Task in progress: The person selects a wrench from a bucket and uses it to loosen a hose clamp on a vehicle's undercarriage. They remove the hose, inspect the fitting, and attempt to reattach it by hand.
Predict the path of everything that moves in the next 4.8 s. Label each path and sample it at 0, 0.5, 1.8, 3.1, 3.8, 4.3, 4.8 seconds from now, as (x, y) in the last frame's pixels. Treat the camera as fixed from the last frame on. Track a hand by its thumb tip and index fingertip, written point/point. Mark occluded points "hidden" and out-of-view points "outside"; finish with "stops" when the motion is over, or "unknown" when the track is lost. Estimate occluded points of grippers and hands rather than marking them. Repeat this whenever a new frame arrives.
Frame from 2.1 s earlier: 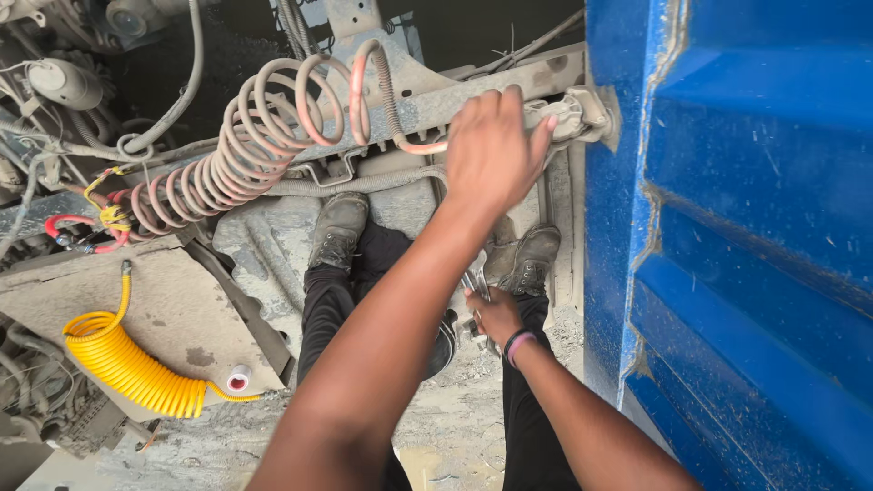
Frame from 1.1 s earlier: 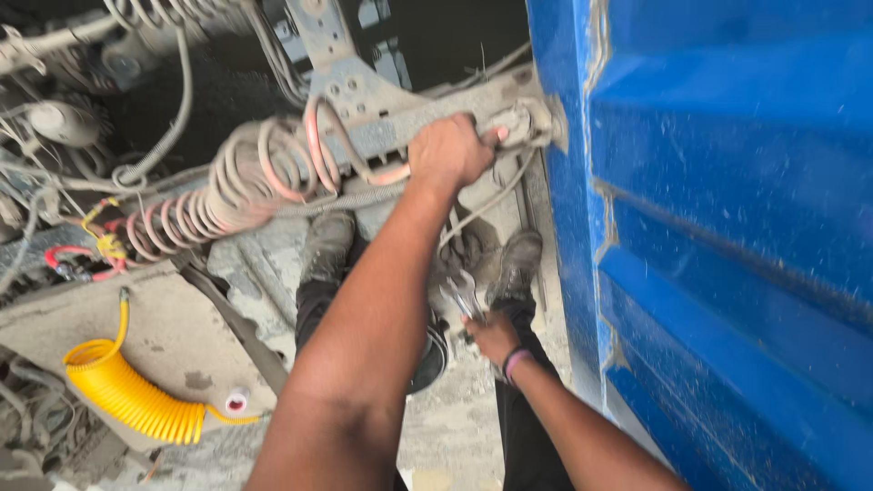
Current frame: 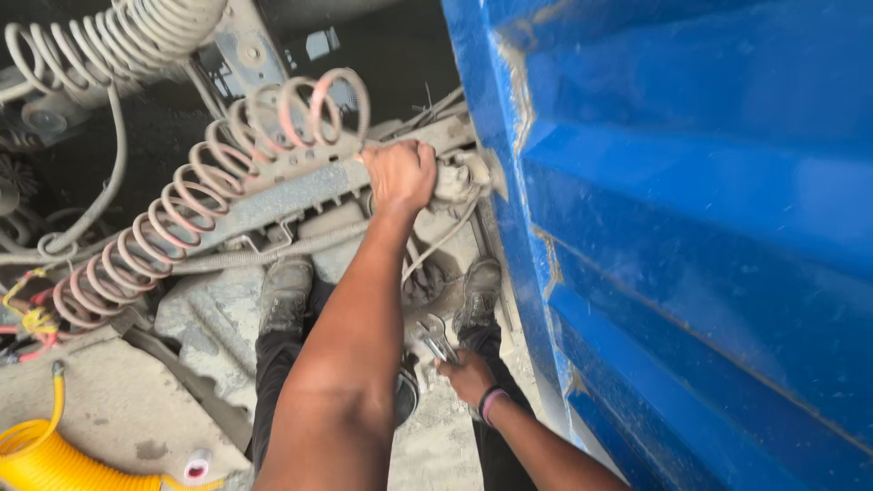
red coiled air hose with metal coupling: (239, 153) (238, 150) (243, 173) (228, 219) (194, 235) (187, 243) (145, 182)
pair of steel open-end wrenches: (441, 345) (434, 354) (446, 351) (426, 325) (433, 341) hidden hidden
left hand: (423, 145)/(419, 160) (425, 155)/(421, 168) (384, 218)/(397, 225) (327, 369)/(335, 369) (251, 402)/(270, 387) (170, 400)/(193, 394) (134, 358)/(169, 349)
right hand: (433, 362)/(442, 375) (430, 370)/(439, 382) (440, 367)/(447, 381) (415, 349)/(424, 356) (437, 366)/(452, 357) (575, 425)/(591, 418) (562, 407)/(572, 400)

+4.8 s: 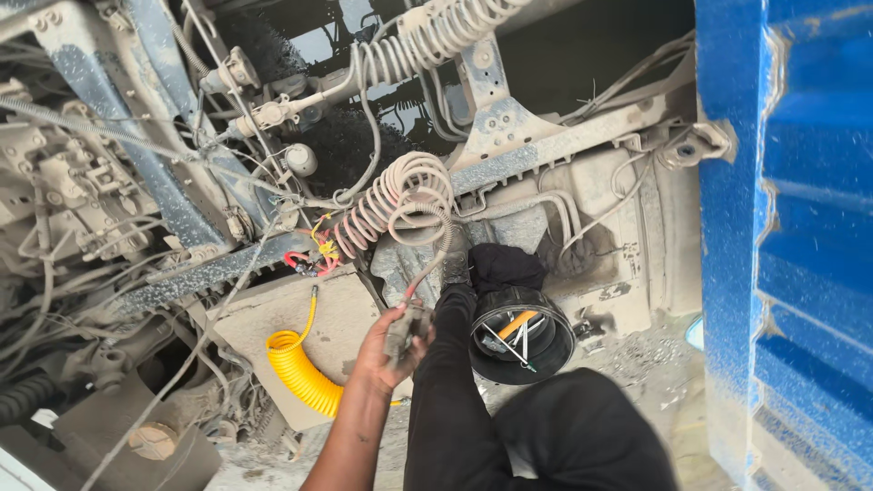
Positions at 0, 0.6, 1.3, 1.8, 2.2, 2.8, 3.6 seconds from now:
red coiled air hose with metal coupling: (402, 194) (411, 163) (415, 174) (463, 137) (456, 198) (440, 191) (398, 178)
pair of steel open-end wrenches: hidden hidden (504, 342) (458, 224) (441, 234) (417, 276) hidden
left hand: (403, 307)/(418, 304) (388, 256)/(403, 258) (392, 242)/(419, 255) (421, 212)/(446, 224) (432, 235)/(454, 247) (447, 225)/(449, 228) (408, 231)/(410, 230)
right hand: (733, 338)/(742, 336) (712, 372)/(717, 376) (506, 363)/(517, 367) (452, 226)/(459, 236) (429, 250)/(430, 257) (460, 242)/(443, 237) (393, 261)/(392, 253)

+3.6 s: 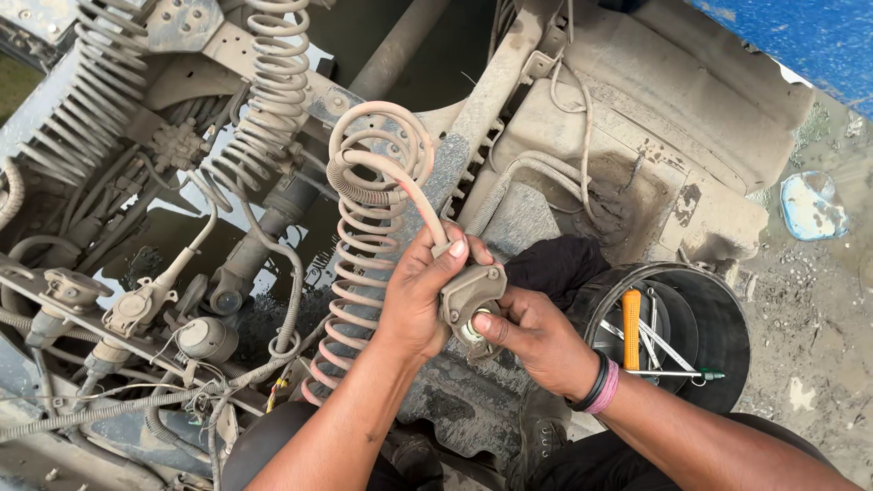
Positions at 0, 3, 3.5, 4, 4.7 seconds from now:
red coiled air hose with metal coupling: (371, 191) hidden hidden (376, 211) (388, 205)

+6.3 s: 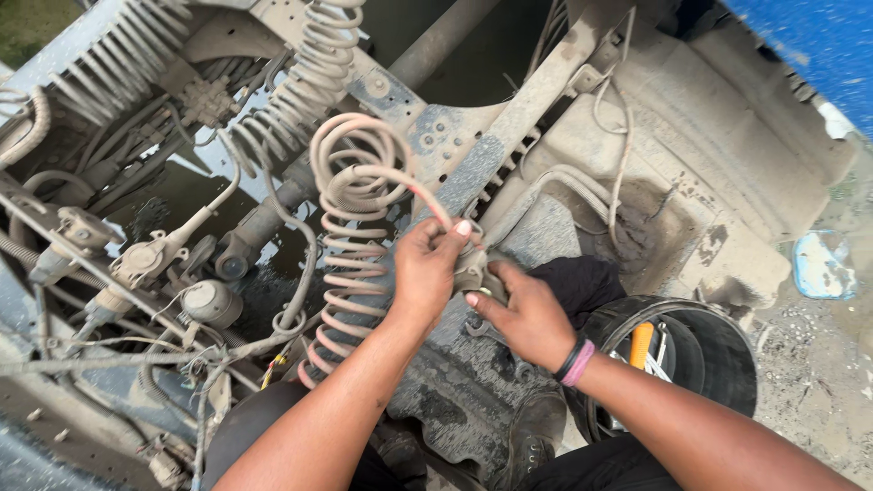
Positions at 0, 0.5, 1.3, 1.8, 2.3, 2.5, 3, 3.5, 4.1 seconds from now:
left hand: (464, 225)/(471, 233) (453, 222)/(465, 233) (454, 224)/(466, 236) (461, 222)/(470, 233) (468, 210)/(485, 221) (474, 211)/(499, 225) (508, 248)/(515, 242) (501, 250)/(510, 249) (502, 251)/(505, 250)
right hand: (468, 297)/(482, 270) (467, 295)/(477, 272) (467, 301)/(478, 274) (474, 297)/(484, 268) (497, 280)/(493, 271) (516, 261)/(504, 266) (514, 261)/(498, 267) (519, 264)/(492, 267) (511, 270)/(492, 272)

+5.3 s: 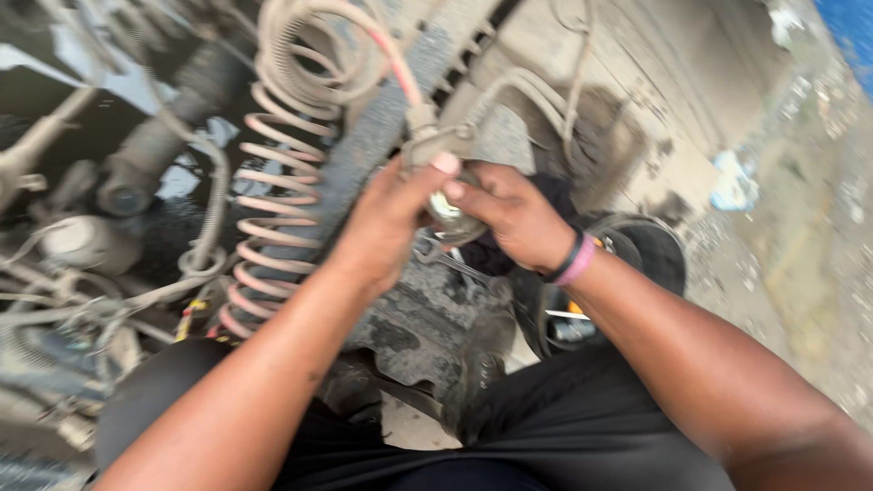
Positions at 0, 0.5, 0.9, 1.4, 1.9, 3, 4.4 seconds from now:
red coiled air hose with metal coupling: (300, 95) (391, 101) (413, 100) (424, 79) (381, 57) (379, 54) (358, 49)
long screwdriver with green handle: (570, 315) (570, 315) (568, 325) (613, 343) (584, 312) (578, 286) (568, 271)
left hand: (441, 162)/(456, 153) (468, 186)/(479, 194) (468, 159)/(475, 151) (486, 161)/(491, 127) (487, 156)/(484, 112) (488, 159)/(487, 106) (466, 135)/(470, 126)
right hand: (455, 192)/(436, 195) (582, 243)/(594, 264) (604, 334)/(609, 335) (656, 364)/(652, 363) (644, 383)/(647, 362) (617, 348)/(618, 325) (584, 313)/(607, 327)

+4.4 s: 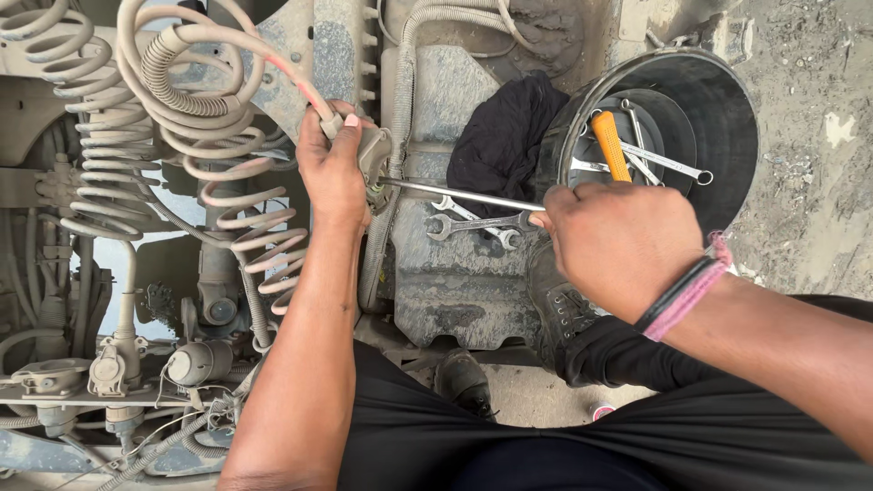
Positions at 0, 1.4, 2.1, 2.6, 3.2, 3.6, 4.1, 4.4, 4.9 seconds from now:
red coiled air hose with metal coupling: (205, 123) (202, 116) (204, 91) (241, 113) (277, 127) (279, 130) (274, 133) (278, 131) (292, 138)
long screwdriver with green handle: (477, 198) (475, 218) (480, 217) (742, 141) (665, 261) stops
left hand: (355, 122)/(351, 113) (338, 105)/(344, 106) (350, 109)/(351, 110) (311, 108)/(327, 108) (360, 137)/(384, 134) (418, 158)/(420, 144) (430, 169)/(427, 148) (438, 171)/(434, 148) (412, 162)/(435, 147)
right hand: (538, 223)/(575, 222) (513, 241)/(545, 277) (504, 245)/(539, 261) (755, 184)/(776, 192) (659, 227)/(675, 226) (472, 236)/(481, 239) (456, 232)/(442, 224) (457, 232)/(446, 231) (462, 228)/(447, 230)

